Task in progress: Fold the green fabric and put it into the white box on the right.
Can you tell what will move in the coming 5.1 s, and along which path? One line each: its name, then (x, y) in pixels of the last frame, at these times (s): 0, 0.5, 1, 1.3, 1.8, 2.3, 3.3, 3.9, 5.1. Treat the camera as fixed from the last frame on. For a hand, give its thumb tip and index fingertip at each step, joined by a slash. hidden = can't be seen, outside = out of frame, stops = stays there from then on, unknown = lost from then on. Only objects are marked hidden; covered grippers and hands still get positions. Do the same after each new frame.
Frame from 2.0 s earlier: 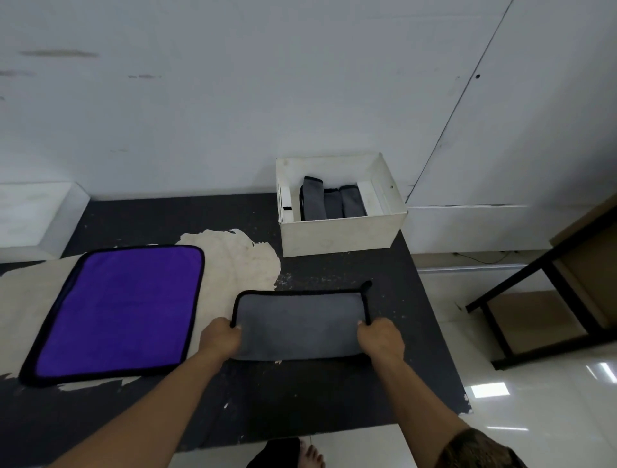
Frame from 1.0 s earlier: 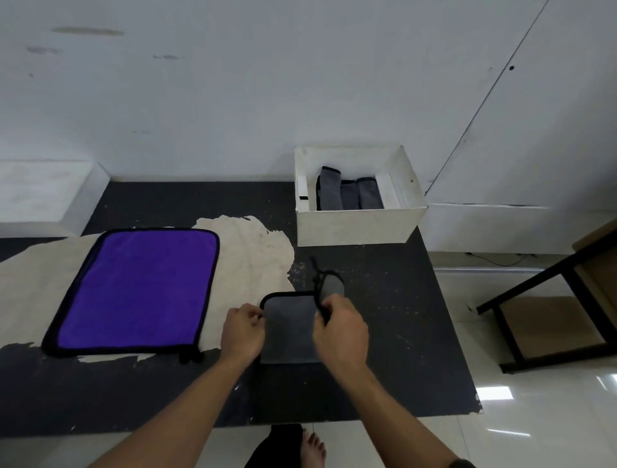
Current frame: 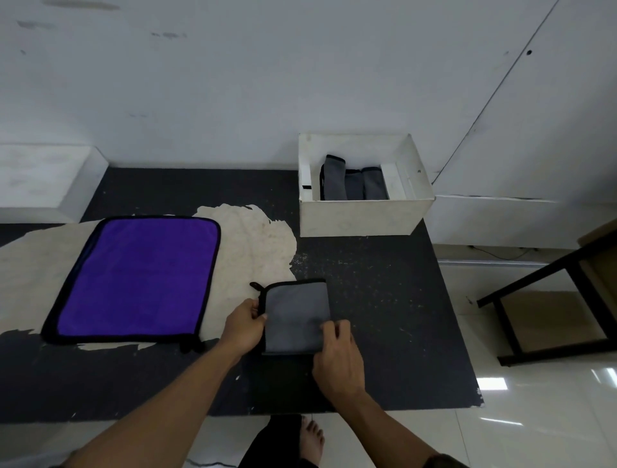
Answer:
grey cloth with black trim: (295, 317) (296, 317) (296, 316) (294, 316) (292, 317) (294, 319) (325, 315) (325, 311) (311, 317)
left hand: (266, 313)/(264, 306) (274, 319)/(262, 296) (264, 322)/(271, 314) (261, 323)/(271, 307) (288, 332)/(280, 300) (276, 327)/(265, 302) (316, 333)/(316, 297) (314, 349)/(334, 306) (298, 297)/(296, 308)
right hand: (318, 354)/(320, 331) (311, 356)/(316, 342) (297, 358)/(298, 339) (294, 334)/(291, 308) (292, 326)/(295, 294) (302, 326)/(320, 301) (347, 314)/(356, 310) (343, 326)/(347, 303) (314, 354)/(310, 344)

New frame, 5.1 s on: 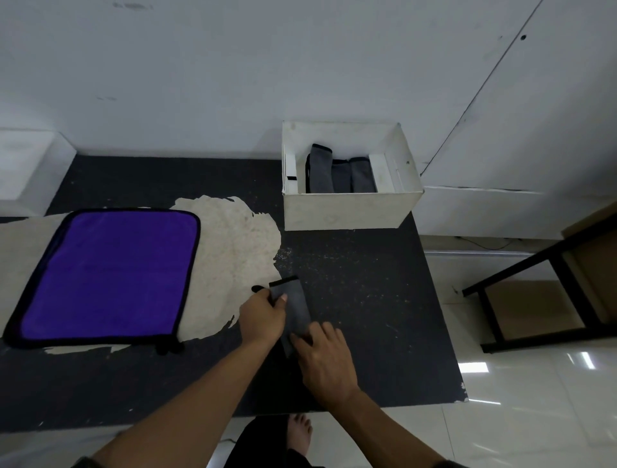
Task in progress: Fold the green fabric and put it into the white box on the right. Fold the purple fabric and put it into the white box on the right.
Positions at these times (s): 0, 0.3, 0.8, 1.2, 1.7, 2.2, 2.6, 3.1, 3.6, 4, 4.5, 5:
grey cloth with black trim: (295, 315) (291, 316) (289, 318) (282, 304) (279, 239) (327, 168) (368, 164) (374, 169) (375, 168) (380, 158) (379, 167) (379, 167)
left hand: (281, 294)/(279, 306) (279, 294)/(266, 310) (272, 300)/(262, 300) (274, 291)/(270, 290) (255, 229)/(252, 219) (317, 144)/(310, 153) (365, 150)/(359, 150) (369, 170)/(377, 173) (374, 166)/(362, 172) (357, 163)/(350, 156) (202, 230)/(198, 194) (65, 342)/(85, 304)
right hand: (297, 354)/(294, 343) (288, 359)/(289, 343) (297, 326)/(305, 309) (279, 311)/(278, 300) (271, 229)/(280, 233) (333, 145)/(338, 147) (382, 151)/(391, 135) (373, 185)/(374, 164) (371, 190)/(377, 165) (366, 172)/(373, 159) (226, 220)/(253, 193) (109, 327)/(136, 291)

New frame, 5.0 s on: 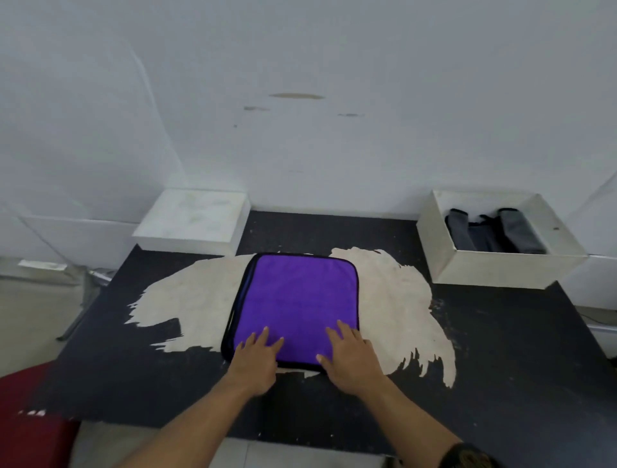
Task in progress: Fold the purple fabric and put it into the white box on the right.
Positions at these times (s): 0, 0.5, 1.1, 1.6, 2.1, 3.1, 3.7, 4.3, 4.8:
purple cloth with grey back: (298, 308) (298, 308) (298, 311) (297, 309) (298, 299) (298, 286) (295, 295) (298, 298) (348, 278)
left hand: (272, 365)/(281, 333) (264, 364)/(271, 348) (261, 368)/(269, 351) (278, 355)/(266, 350) (248, 345)/(246, 339) (233, 292)/(248, 299) (240, 317)/(236, 305) (244, 294)/(242, 288) (289, 264)/(295, 252)
right hand: (318, 355)/(328, 326) (328, 371)/(325, 347) (329, 365)/(327, 353) (334, 367)/(331, 352) (351, 342)/(346, 338) (360, 288)/(350, 300) (349, 318)/(340, 301) (346, 296)/(342, 291) (411, 277)/(406, 254)

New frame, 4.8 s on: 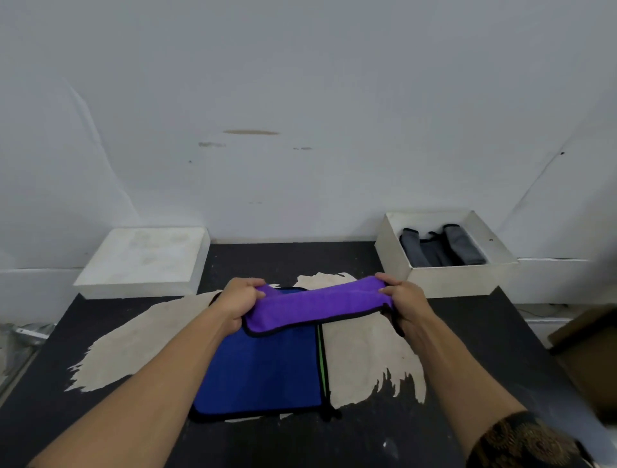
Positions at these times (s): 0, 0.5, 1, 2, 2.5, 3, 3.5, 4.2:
purple cloth with grey back: (320, 303) (419, 325) (407, 367) (428, 374) (434, 378) (433, 376) (442, 383) (439, 349)
left hand: (260, 297)/(265, 283) (361, 311)/(356, 289) (358, 396)/(349, 372) (365, 423)/(376, 415) (412, 462)/(401, 436) outside/(409, 452) outside/(402, 465) (379, 331)/(380, 330)
right hand: (381, 298)/(374, 277) (494, 336)/(480, 311) (482, 413)/(470, 395) (508, 423)/(501, 406) (489, 449)/(481, 422) (492, 437)/(483, 421) (521, 467)/(517, 460) (491, 335)/(496, 337)

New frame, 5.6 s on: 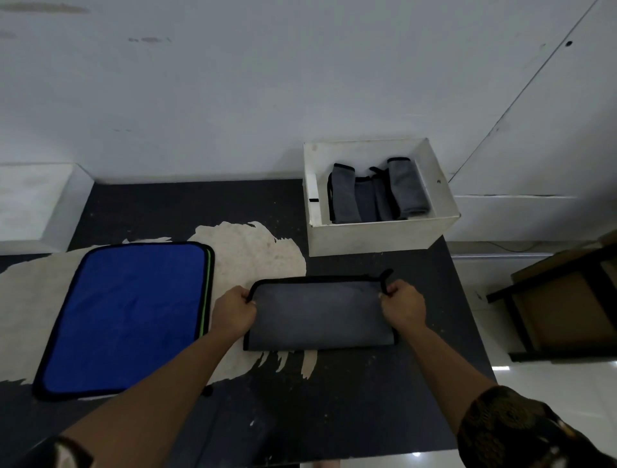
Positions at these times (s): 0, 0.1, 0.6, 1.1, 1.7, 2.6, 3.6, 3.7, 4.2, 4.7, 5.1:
purple cloth with grey back: (320, 314) (320, 313) (319, 310) (319, 311) (320, 314) (342, 346) (349, 359) (342, 364) (313, 345) stops
left hand: (251, 300)/(250, 294) (250, 301)/(249, 295) (255, 301)/(248, 286) (277, 319)/(256, 284) (287, 329)/(268, 300) (279, 369)/(269, 374) (351, 308)/(355, 328) (360, 302)/(365, 328) (288, 325)/(291, 325) (290, 356)/(273, 328) (282, 361)/(269, 333)
right hand: (382, 293)/(387, 292) (383, 292)/(387, 291) (383, 302)/(387, 289) (356, 321)/(374, 298) (358, 322)/(376, 294) (410, 355)/(418, 355) (382, 340)/(391, 339) (363, 353)/(368, 346) (340, 378)/(344, 350) (337, 380)/(338, 355) (338, 383)/(336, 360)

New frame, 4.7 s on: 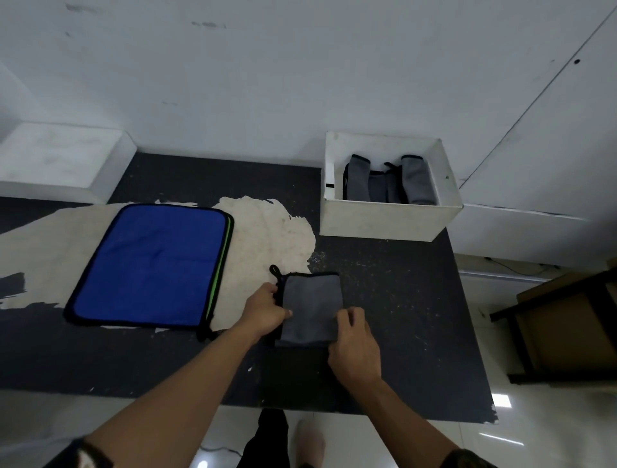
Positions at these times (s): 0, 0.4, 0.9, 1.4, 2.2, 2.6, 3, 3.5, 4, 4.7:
purple cloth with grey back: (309, 309) (309, 310) (312, 310) (305, 312) (345, 324) (362, 329) (371, 328) (356, 328) (343, 330) (337, 333)
left hand: (291, 315)/(278, 291) (283, 318)/(274, 294) (299, 303)/(289, 268) (295, 333)/(281, 291) (315, 334)/(303, 316) (342, 350)/(364, 317) (368, 306)/(360, 300) (355, 292)/(347, 297) (326, 298)/(327, 306) (314, 310)/(313, 312)
right hand: (331, 343)/(335, 319) (332, 345)/(332, 325) (319, 320)/(330, 312) (311, 327)/(319, 293) (372, 337)/(376, 345) (379, 333)/(398, 332) (386, 330)/(395, 322) (368, 348)/(375, 332) (354, 373)/(348, 344) (331, 376)/(333, 363)

